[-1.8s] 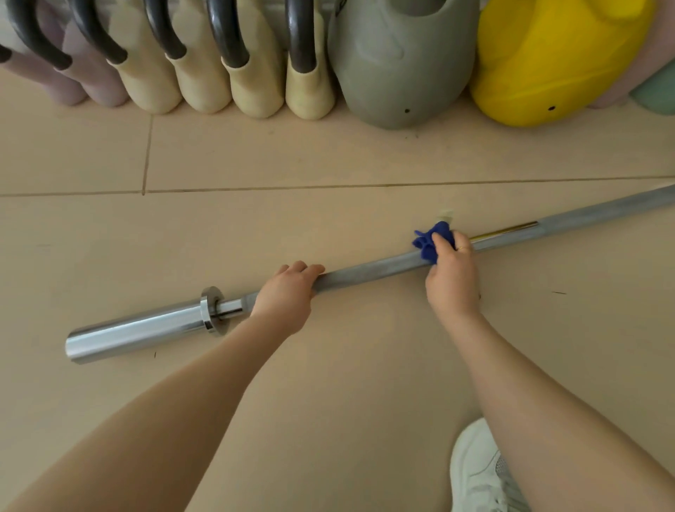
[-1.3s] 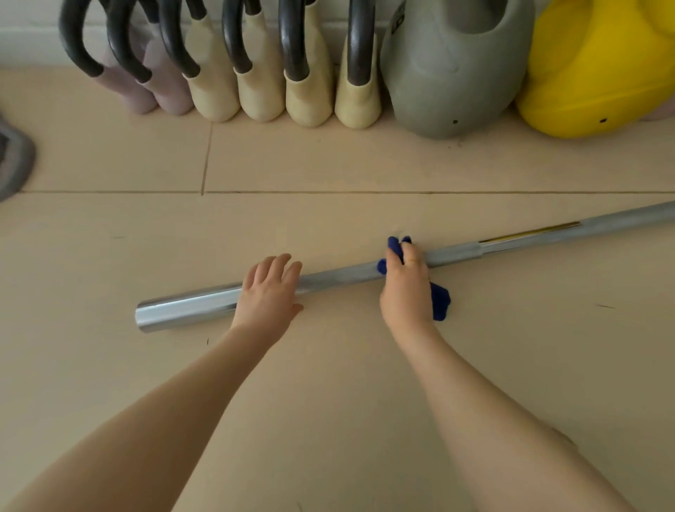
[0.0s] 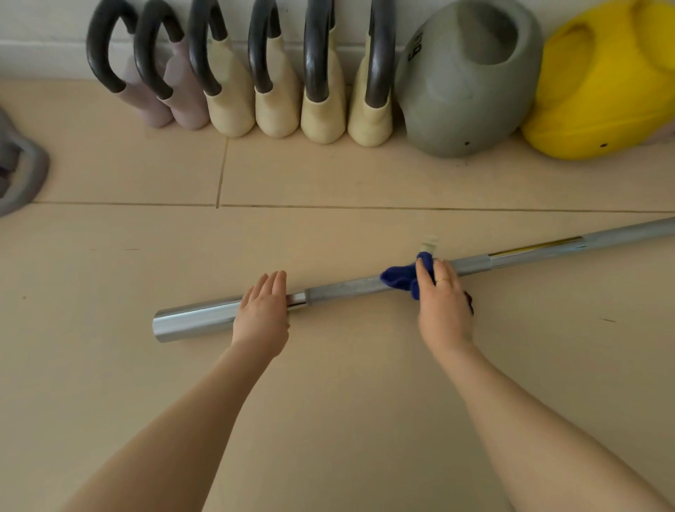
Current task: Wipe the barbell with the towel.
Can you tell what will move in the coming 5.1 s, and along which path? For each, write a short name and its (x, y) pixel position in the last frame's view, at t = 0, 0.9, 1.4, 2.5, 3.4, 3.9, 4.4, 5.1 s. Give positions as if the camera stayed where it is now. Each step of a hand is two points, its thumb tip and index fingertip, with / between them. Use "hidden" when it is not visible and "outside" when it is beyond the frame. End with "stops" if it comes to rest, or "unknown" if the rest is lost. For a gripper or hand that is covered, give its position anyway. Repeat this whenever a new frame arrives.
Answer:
blue towel: (418, 277) (341, 251) (310, 266) (415, 244) (611, 204) (590, 206) (596, 203) (585, 205)
steel barbell: (536, 252) (508, 222) (509, 222) (536, 224) (545, 223) (519, 234) (521, 234) (515, 234)
left hand: (281, 310)/(277, 262) (279, 276)/(277, 241) (282, 284)/(282, 249) (302, 277)/(302, 238) (526, 226)/(530, 200) (527, 233)/(527, 224) (528, 226)/(528, 220) (525, 225)/(521, 223)
right hand: (422, 290)/(419, 255) (339, 249)/(340, 231) (316, 281)/(309, 272) (423, 251)/(402, 238) (602, 207)/(598, 192) (602, 221)/(590, 208) (586, 223)/(570, 208) (596, 216)/(578, 210)

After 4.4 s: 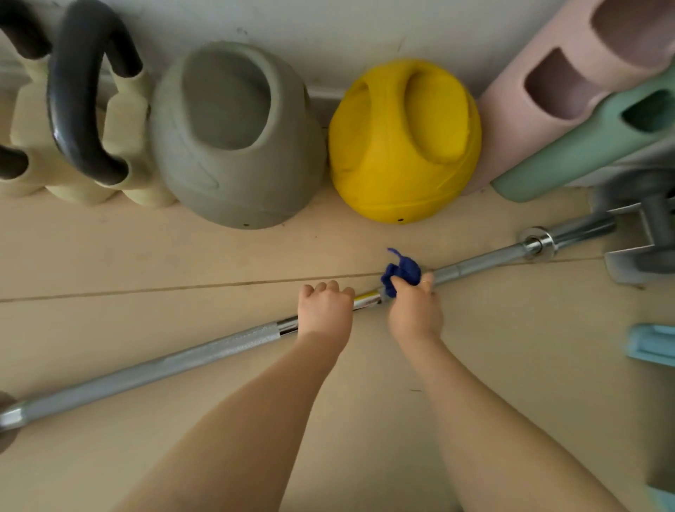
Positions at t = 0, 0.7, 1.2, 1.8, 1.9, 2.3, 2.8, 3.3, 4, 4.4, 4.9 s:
blue towel: (403, 274) (395, 275) (462, 258) (503, 280) (525, 248) (514, 249) (489, 249) (412, 282) (416, 315) (430, 304) (454, 275)
steel barbell: (332, 311) (326, 311) (332, 316) (345, 326) (345, 325) (342, 321) (341, 317) (331, 323) (333, 344) (333, 338) (325, 319)
left hand: (338, 303)/(342, 293) (335, 303)/(336, 295) (392, 305)/(399, 282) (429, 326)/(435, 291) (426, 336)/(434, 302) (417, 313)/(424, 289) (419, 283)/(416, 256) (371, 321)/(366, 304) (368, 362)/(370, 340) (373, 357)/(371, 335) (362, 324)/(360, 317)
right hand: (392, 298)/(383, 277) (403, 289)/(391, 279) (460, 280)/(447, 266) (510, 272)/(497, 251) (525, 265)/(518, 245) (512, 263)/(506, 247) (479, 267)/(474, 255) (408, 299)/(403, 289) (416, 309)/(409, 301) (440, 296)/(431, 287) (459, 268)/(445, 258)

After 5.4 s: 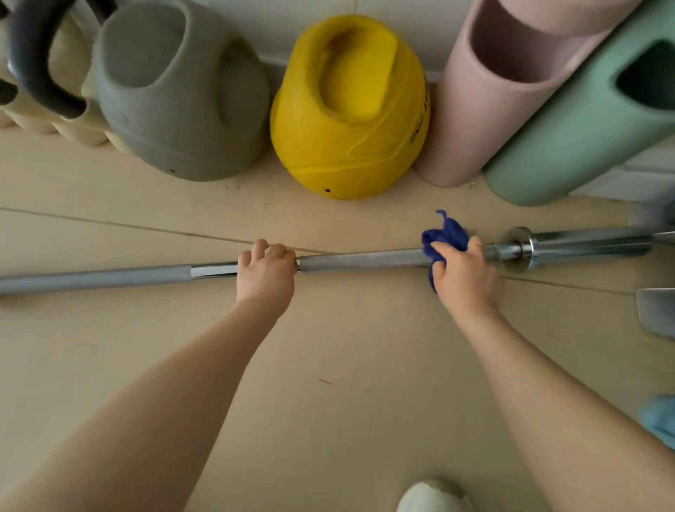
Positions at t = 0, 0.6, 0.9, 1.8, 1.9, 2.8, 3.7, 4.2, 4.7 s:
blue towel: (444, 245) (464, 257) (444, 239) (326, 294) (330, 275) (334, 305) (394, 303) (455, 310) (498, 312)
steel barbell: (245, 268) (247, 259) (246, 250) (247, 282) (247, 285) (246, 323) (245, 330) (246, 337) (247, 354)
left hand: (279, 263)/(288, 249) (335, 273)/(351, 229) (340, 263)/(346, 214) (302, 277)/(302, 263) (298, 280)/(302, 265) (305, 315)/(305, 300) (350, 326)/(360, 296) (385, 328)/(387, 305) (379, 341)/(382, 323)
right hand: (435, 260)/(431, 245) (476, 242)/(470, 228) (441, 250)/(432, 230) (321, 277)/(319, 270) (322, 270)/(321, 266) (318, 306)/(319, 280) (394, 339)/(387, 332) (479, 334)/(466, 314) (520, 331)/(513, 321)

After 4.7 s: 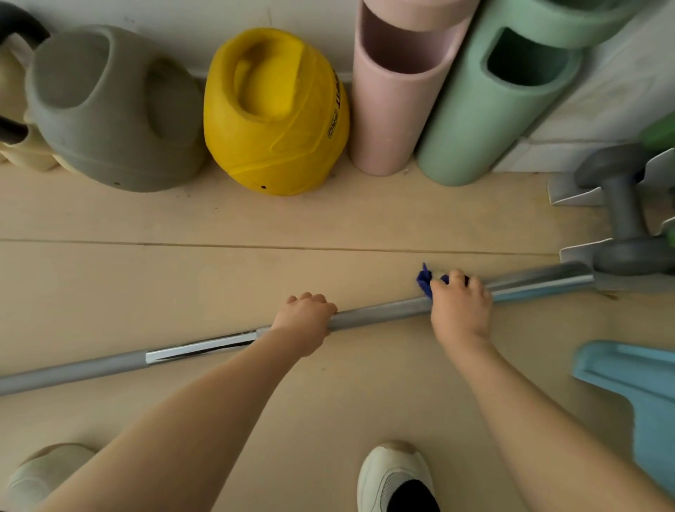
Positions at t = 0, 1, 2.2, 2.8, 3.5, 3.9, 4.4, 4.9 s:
blue towel: (435, 283) (369, 291) (307, 281) (265, 283) (284, 272) (301, 255) (309, 243) (373, 231)
steel barbell: (202, 346) (200, 340) (179, 309) (180, 298) (178, 286) (178, 270) (178, 252) (185, 249)
left hand: (329, 322)/(333, 306) (318, 315)/(333, 301) (273, 300)/(261, 272) (255, 319)/(243, 292) (253, 306)/(248, 284) (234, 297)/(247, 278) (283, 286)/(292, 248) (285, 283)/(288, 234)
right hand: (454, 296)/(449, 289) (369, 325)/(364, 315) (302, 321)/(303, 306) (268, 301)/(269, 295) (279, 296)/(277, 285) (295, 272)/(294, 263) (311, 271)/(307, 261) (395, 239)/(391, 231)

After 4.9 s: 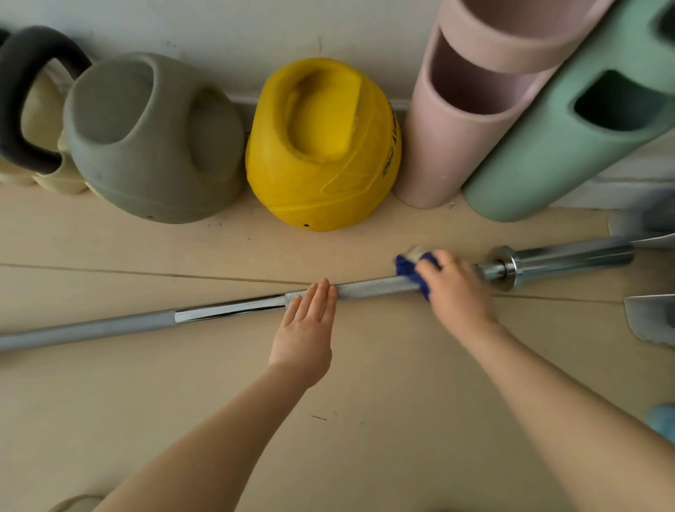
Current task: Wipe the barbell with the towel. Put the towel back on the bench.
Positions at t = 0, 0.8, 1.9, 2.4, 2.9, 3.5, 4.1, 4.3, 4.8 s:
blue towel: (419, 271) (284, 326) (451, 300) (506, 401) (501, 350) (512, 347) outside hidden hidden
steel barbell: (231, 308) (208, 335) stops
left hand: (323, 327)/(329, 274) (274, 313)/(278, 267) (346, 261)/(328, 276) (474, 338)/(457, 339) (461, 289)/(468, 288) (475, 330)/(473, 324) outside unknown
right hand: (443, 282)/(439, 272) (286, 315)/(280, 296) (610, 252)/(537, 275) (524, 324)/(539, 330) (613, 280)/(580, 289) (633, 274)/(663, 303) unknown

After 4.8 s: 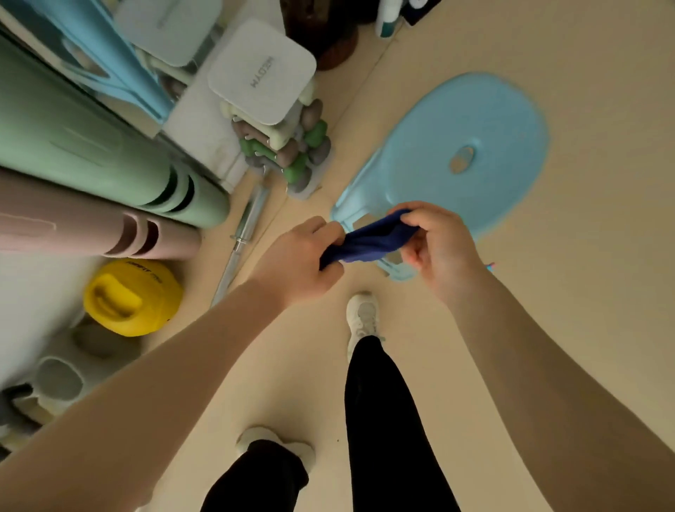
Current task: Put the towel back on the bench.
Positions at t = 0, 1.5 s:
blue towel: (369, 240) (464, 164)
left hand: (334, 252)/(336, 252) (429, 186)/(417, 191)
right hand: (408, 223)/(396, 215) (498, 209)/(503, 206)

